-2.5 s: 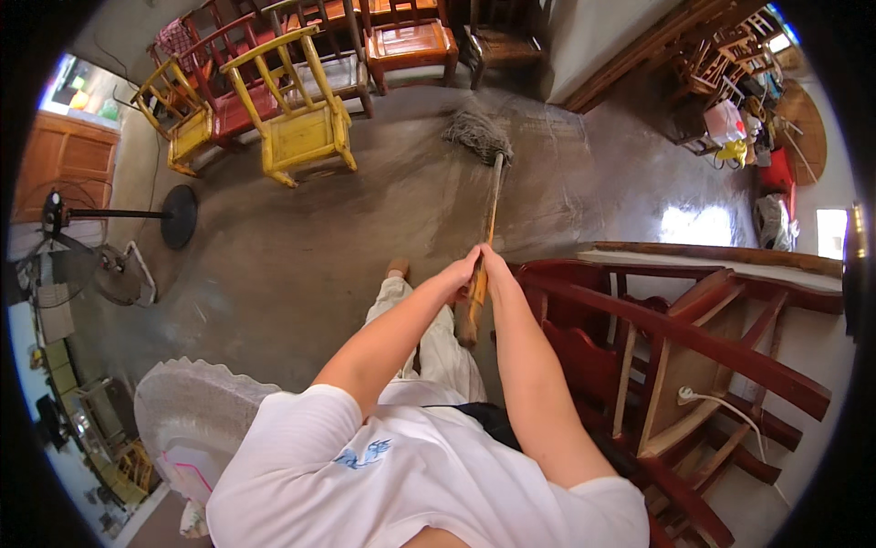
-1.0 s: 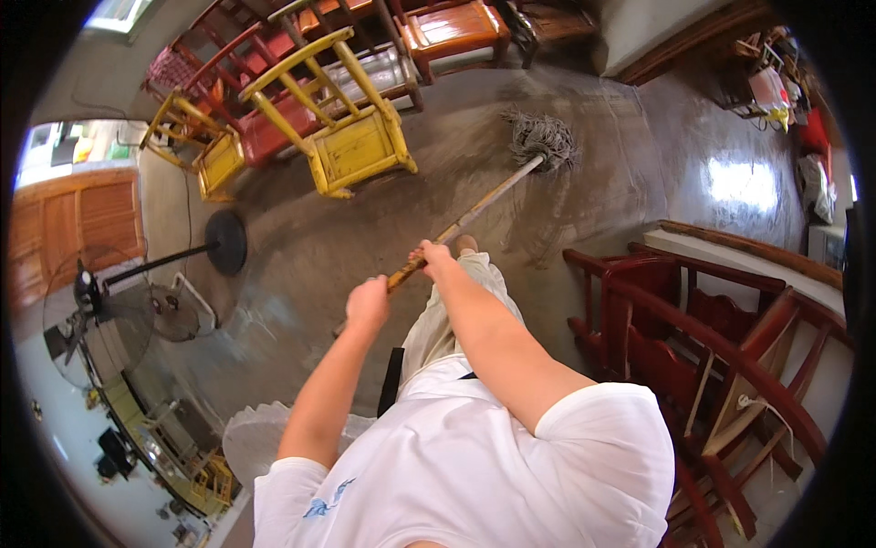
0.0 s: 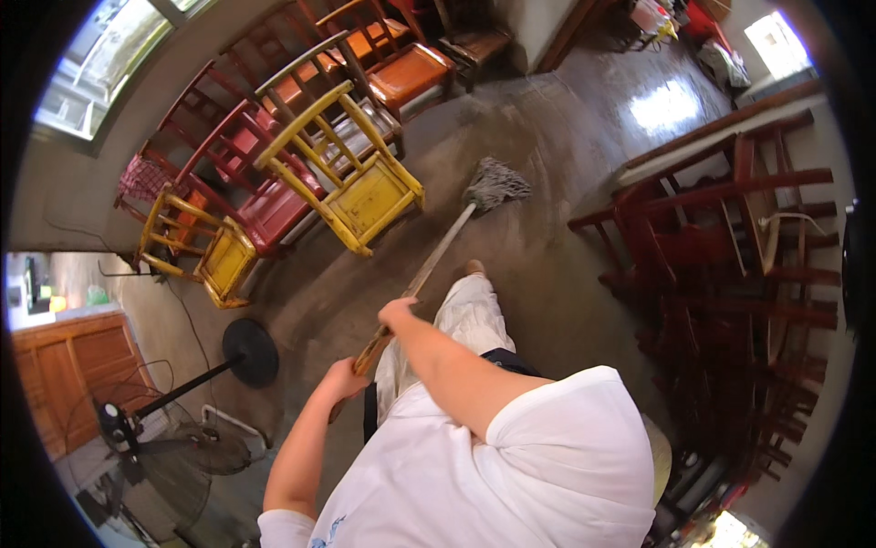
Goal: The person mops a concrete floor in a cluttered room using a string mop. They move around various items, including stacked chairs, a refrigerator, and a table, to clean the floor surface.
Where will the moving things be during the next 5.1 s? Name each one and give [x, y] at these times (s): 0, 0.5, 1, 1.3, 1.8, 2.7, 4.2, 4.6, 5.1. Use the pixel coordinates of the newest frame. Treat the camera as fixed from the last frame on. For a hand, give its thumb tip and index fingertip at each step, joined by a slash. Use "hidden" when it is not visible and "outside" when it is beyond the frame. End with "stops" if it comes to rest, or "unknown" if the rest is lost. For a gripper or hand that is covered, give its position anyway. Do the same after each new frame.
string mop with wooden handle: [435, 255] [452, 256] [527, 211] [504, 232] [442, 290] [574, 314] [671, 397] [687, 416] [693, 448]
left hand: [368, 381]/[363, 373] [364, 371]/[361, 363] [472, 288]/[464, 279] [410, 313]/[406, 300] [290, 364]/[289, 350] [522, 290]/[527, 282] [656, 383]/[661, 376] [683, 407]/[684, 401] [692, 444]/[693, 435]
right hand: [388, 322]/[391, 319] [388, 316]/[422, 301] [487, 243]/[513, 229] [445, 266]/[477, 257] [350, 311]/[371, 315] [543, 294]/[540, 297] [655, 374]/[651, 386] [682, 398]/[674, 408] [686, 430]/[681, 439]

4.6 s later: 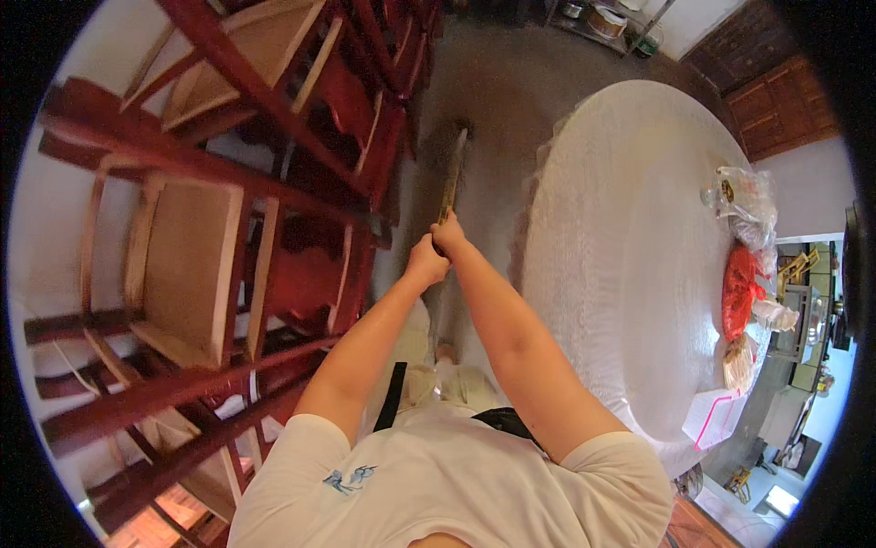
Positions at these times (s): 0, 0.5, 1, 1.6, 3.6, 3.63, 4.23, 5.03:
string mop with wooden handle: [450, 189] [477, 81] [515, 28] [545, 4] [629, 30] [627, 29] [581, 52] [611, 46]
left hand: [452, 255]/[439, 241] [484, 124]/[466, 119] [532, 46]/[529, 57] [565, 23]/[565, 34] [654, 43]/[646, 50] [652, 41]/[644, 48] [589, 58]/[588, 64] [614, 49]/[615, 52]
right hand: [432, 226]/[451, 209] [459, 121]/[476, 109] [517, 55]/[520, 48] [593, 19]/[586, 11] [684, 37]/[678, 35] [682, 36]/[676, 33] [628, 28]/[622, 27] [647, 33]/[637, 28]

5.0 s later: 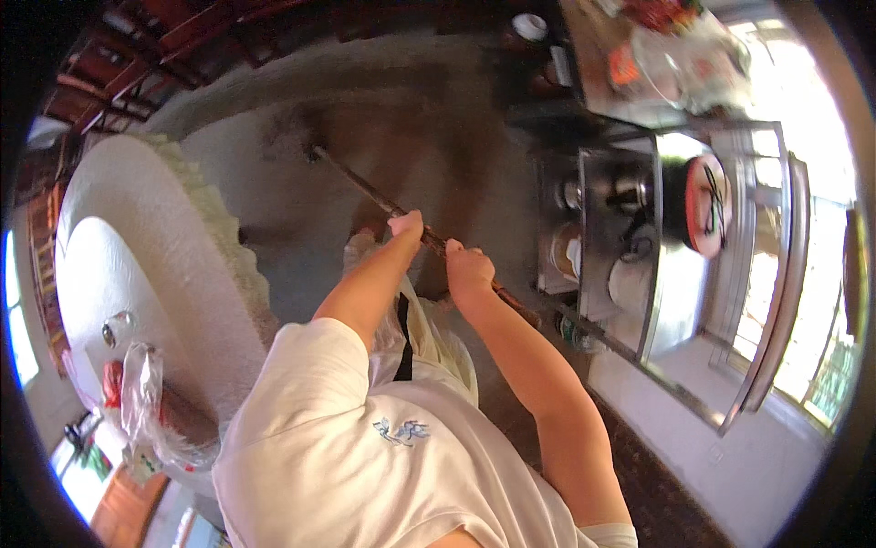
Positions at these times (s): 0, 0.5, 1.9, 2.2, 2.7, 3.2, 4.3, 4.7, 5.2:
string mop with wooden handle: [376, 196] [514, 299] [374, 369] [367, 368] [370, 444] [385, 488] [466, 393] [526, 366] [465, 430]
left hand: [413, 217]/[413, 222] [527, 330]/[508, 324] [410, 384]/[406, 377] [434, 412]/[416, 408] [428, 475]/[418, 471] [450, 512]/[430, 506] [498, 453]/[480, 435] [528, 433]/[519, 418] [477, 480]/[472, 478]
right hand: [457, 275]/[460, 251] [539, 396]/[546, 386] [391, 363]/[398, 352] [393, 377]/[380, 349] [397, 449]/[385, 430] [418, 487]/[400, 474] [461, 402]/[464, 373] [510, 375]/[522, 350] [459, 434]/[466, 412]

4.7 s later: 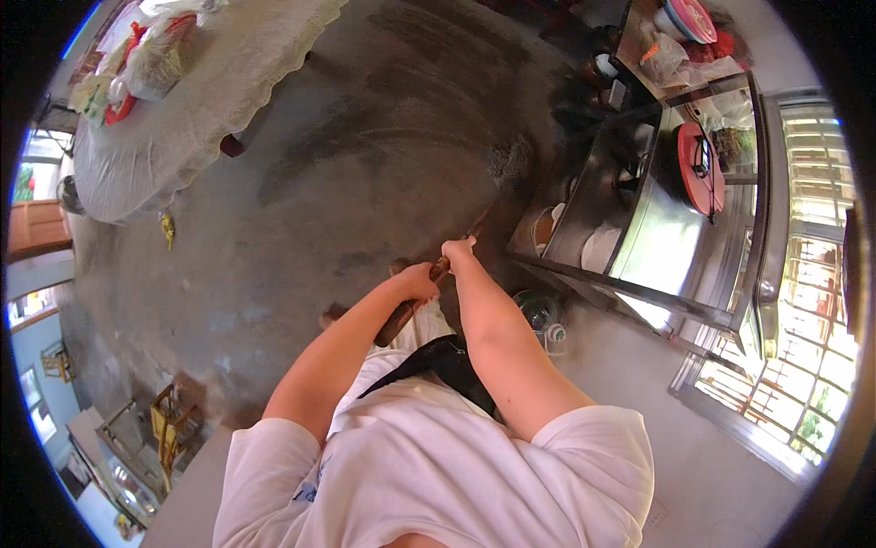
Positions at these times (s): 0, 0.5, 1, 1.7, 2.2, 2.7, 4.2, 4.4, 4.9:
string mop with wooden handle: [475, 227] [366, 249] [220, 313] [217, 300] [217, 282] [258, 196] [186, 358] [178, 358] [161, 344]
left hand: [434, 295]/[433, 277] [327, 334]/[323, 333] [243, 402]/[242, 393] [254, 391]/[242, 385] [237, 363]/[229, 357] [265, 264]/[260, 257] [221, 418]/[223, 411] [217, 421]/[212, 416] [176, 436]/[165, 412]
right hand: [446, 250]/[472, 239] [349, 279]/[374, 262] [242, 351]/[243, 318] [238, 347]/[244, 348] [231, 322]/[237, 324] [268, 225]/[273, 227] [215, 385]/[205, 359] [206, 385]/[194, 364] [183, 384]/[180, 356]

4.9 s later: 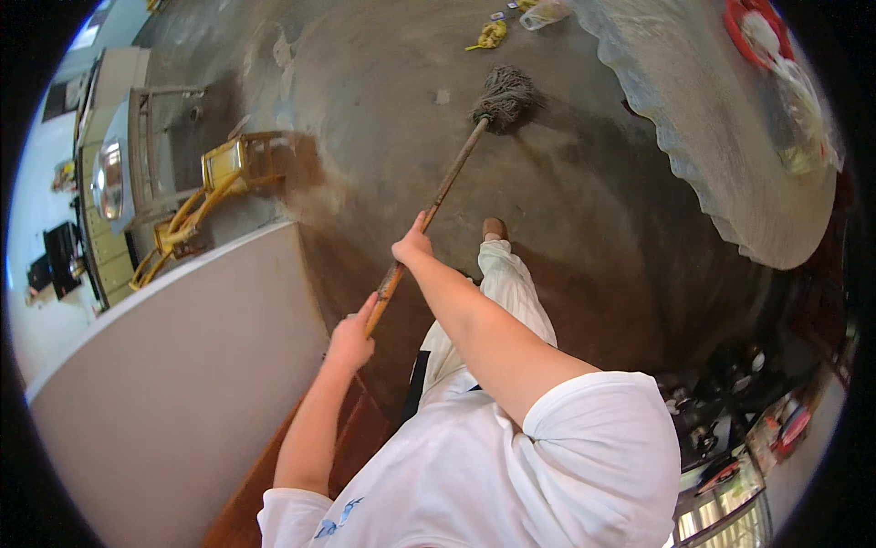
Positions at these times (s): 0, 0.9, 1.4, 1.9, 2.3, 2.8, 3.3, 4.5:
string mop with wooden handle: [442, 192] [531, 250] [449, 255] [467, 238] [382, 150] [273, 117] [319, 112] [537, 67]
left hand: [366, 339]/[374, 293] [390, 249]/[435, 241] [296, 255]/[335, 242] [322, 276]/[352, 253] [264, 234]/[283, 203] [214, 246]/[218, 217] [211, 219]/[227, 191] [490, 100]/[489, 84]
right hand: [400, 247]/[428, 213] [471, 237]/[506, 244] [379, 232]/[420, 244] [408, 241]/[453, 238] [344, 183]/[384, 167] [257, 181]/[274, 150] [282, 163]/[312, 141] [503, 83]/[505, 89]

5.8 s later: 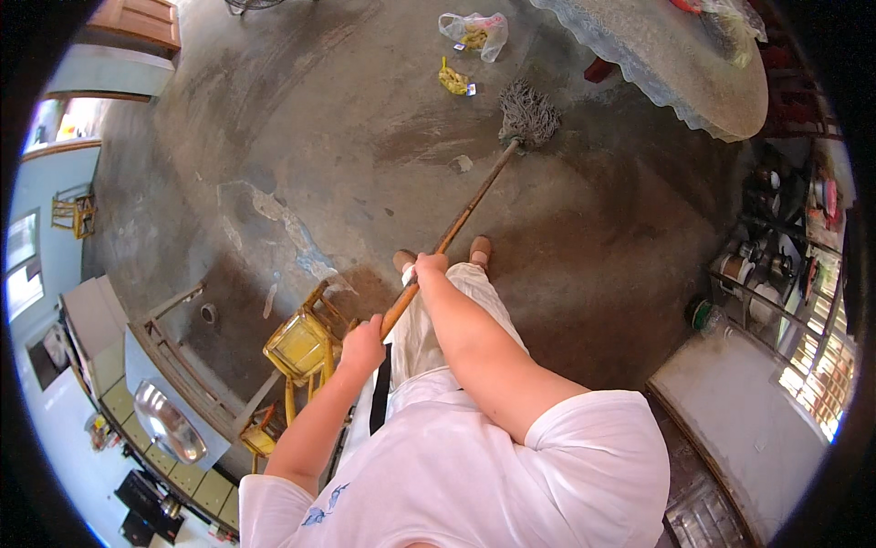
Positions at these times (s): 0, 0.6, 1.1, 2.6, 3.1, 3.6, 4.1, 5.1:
string mop with wooden handle: [467, 212] [557, 172] [529, 184] [342, 139] [353, 98] [302, 62] [222, 141] [211, 182]
left hand: [380, 340]/[378, 324] [505, 267]/[502, 250] [448, 282]/[454, 257] [258, 129]/[260, 125] [263, 64]/[262, 62] [234, 14]/[242, 13] [186, 94]/[192, 91] [193, 176]/[204, 168]
right hand: [422, 255]/[425, 260] [532, 202]/[549, 195] [500, 215]/[524, 202] [316, 131]/[350, 150] [317, 77]/[343, 105] [279, 32]/[292, 56] [231, 110]/[237, 137] [158, 150]/[164, 166]

